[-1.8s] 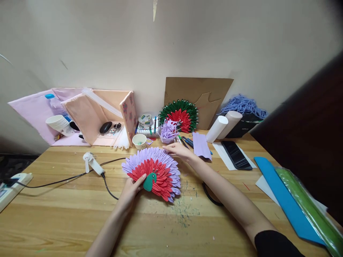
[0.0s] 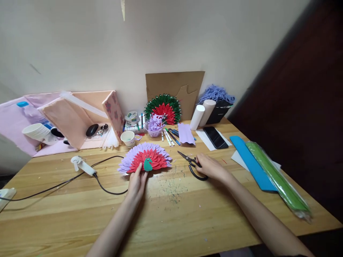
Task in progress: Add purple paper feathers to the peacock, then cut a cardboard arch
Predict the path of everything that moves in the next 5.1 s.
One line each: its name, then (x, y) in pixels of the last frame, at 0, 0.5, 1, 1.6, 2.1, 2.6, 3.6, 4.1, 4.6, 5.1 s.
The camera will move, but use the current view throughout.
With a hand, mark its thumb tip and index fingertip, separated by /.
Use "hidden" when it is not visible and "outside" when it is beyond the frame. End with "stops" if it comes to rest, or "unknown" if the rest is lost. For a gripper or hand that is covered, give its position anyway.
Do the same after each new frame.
purple and red paper peacock: (146, 158) (157, 153) (183, 107) (169, 99) (164, 113) (152, 155) (156, 151) stops
black scissors: (193, 163) (193, 163) (193, 163) (193, 163) (193, 163) (194, 161) (215, 148) (225, 145) (224, 147) (212, 152)
purple paper sheet: (186, 133) (186, 133) (186, 133) (186, 133) (186, 133) (186, 133) (188, 136) (189, 138) (191, 139) (176, 128)
left hand: (142, 164)/(142, 160) (150, 162)/(151, 156) (167, 119)/(174, 113) (157, 110)/(161, 106) (153, 125)/(157, 119) (145, 162)/(149, 161) unknown
right hand: (197, 165)/(196, 164) (182, 157)/(183, 161) (137, 239)/(117, 223) (141, 211)/(129, 197) (161, 191)/(150, 185) (195, 166)/(194, 161) (212, 144)/(205, 152) (210, 146)/(213, 148) (205, 149)/(210, 149) (215, 147)/(197, 158)

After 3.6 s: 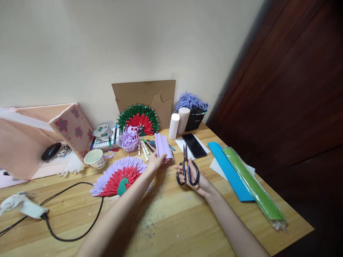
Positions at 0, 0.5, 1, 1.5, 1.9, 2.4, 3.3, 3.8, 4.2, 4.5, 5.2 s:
black scissors: (186, 166) (197, 162) (195, 164) (181, 174) (177, 180) (175, 179) (174, 183) (175, 181) stops
purple paper sheet: (165, 149) (165, 151) (167, 153) (150, 143) (149, 144) (151, 145) (155, 140) (159, 141) (159, 140) (160, 139) (161, 141)
right hand: (186, 158)/(180, 168) (184, 161)/(189, 162) (180, 165)/(186, 164) (187, 164)/(171, 177) (180, 174)/(167, 187) (178, 177)/(171, 187) (177, 181)/(168, 191) (180, 178)/(168, 189) (181, 179)/(168, 189) (179, 178)/(166, 190) (177, 179)/(170, 189)

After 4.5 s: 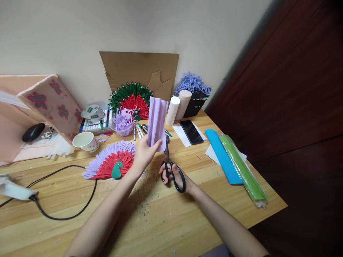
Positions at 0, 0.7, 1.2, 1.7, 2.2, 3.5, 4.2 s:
black scissors: (170, 166) (171, 166) (169, 167) (166, 175) (164, 180) (168, 171) (168, 172)
purple paper sheet: (157, 124) (158, 126) (159, 126) (165, 134) (164, 149) (171, 152) (174, 154)
left hand: (161, 140)/(158, 141) (163, 141)/(159, 141) (157, 137)/(153, 137) (154, 138)/(150, 138) (156, 142)/(153, 140) (156, 140)/(153, 148) (160, 148)/(155, 154)
right hand: (175, 163)/(161, 174) (173, 165)/(165, 173) (164, 165)/(166, 173) (165, 176)/(165, 181) (166, 183)/(166, 189) (169, 167)/(164, 180) (172, 165)/(165, 181)

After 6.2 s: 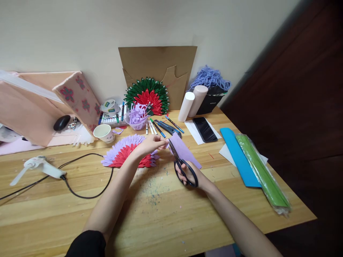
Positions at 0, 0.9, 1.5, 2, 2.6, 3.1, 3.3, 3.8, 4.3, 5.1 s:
black scissors: (181, 165) (180, 164) (194, 151) (182, 151) stops
purple paper sheet: (185, 151) (188, 154) (181, 157) stops
small purple paper feather: hidden (169, 144) (168, 139) (167, 130) (158, 129) (157, 132) (156, 133) (157, 135) (158, 132) (159, 135)
left hand: (171, 144)/(167, 148) (174, 145)/(170, 147) (171, 137)/(170, 138) (165, 134)/(167, 132) (156, 131)/(158, 131) (161, 135)/(162, 136) (159, 136)/(161, 138) (159, 137)/(158, 141) (159, 134)/(159, 138) (157, 138)/(161, 129)
right hand: (183, 164)/(180, 172) (180, 162)/(177, 172) (191, 152)/(196, 154) (173, 132)/(171, 131) (161, 131)/(159, 132) (162, 134)/(162, 134) (162, 134)/(161, 135) (162, 134)/(159, 136) (162, 135)/(158, 134) (162, 135)/(164, 138)

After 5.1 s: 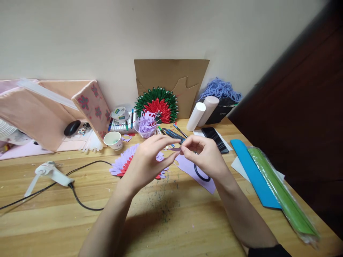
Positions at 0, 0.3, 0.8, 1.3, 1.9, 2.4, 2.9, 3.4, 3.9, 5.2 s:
left hand: (176, 153)/(181, 144) (177, 154)/(181, 152) (175, 156)/(177, 157) (177, 158)/(177, 158) (175, 158)/(181, 153) (176, 158)/(179, 158) (172, 157)/(175, 160) (175, 157)/(177, 160) (173, 156)/(175, 159) (173, 147)/(170, 155)
right hand: (180, 149)/(182, 151) (179, 151)/(181, 154) (179, 151)/(179, 152) (182, 156)/(179, 156) (182, 154)/(181, 155) (182, 156)/(181, 157) (182, 154)/(180, 156) (181, 157)/(177, 158) (180, 155)/(177, 155) (186, 153)/(182, 154)

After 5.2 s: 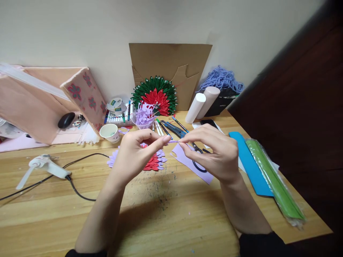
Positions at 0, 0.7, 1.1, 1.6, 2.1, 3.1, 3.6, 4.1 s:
small purple paper feather: (174, 141) (176, 143) (139, 166) (27, 201) (25, 197) (26, 196) (14, 206) (12, 224)
white hot glue gun: (50, 166) (50, 166) (50, 166) (50, 166) (45, 183) (49, 188) (48, 176) (32, 188)
left hand: (170, 138)/(167, 147) (174, 142)/(172, 147) (135, 168)/(134, 173) (24, 203)/(35, 203) (14, 201)/(25, 199) (18, 200)/(28, 198) (5, 212)/(19, 204) outside/(21, 220)
right hand: (184, 144)/(180, 145) (181, 141)/(180, 142) (173, 140)/(167, 144) (63, 178)/(64, 171) (42, 194)/(50, 193) (48, 199)/(59, 203) (44, 187)/(50, 185) (54, 196)/(56, 190)

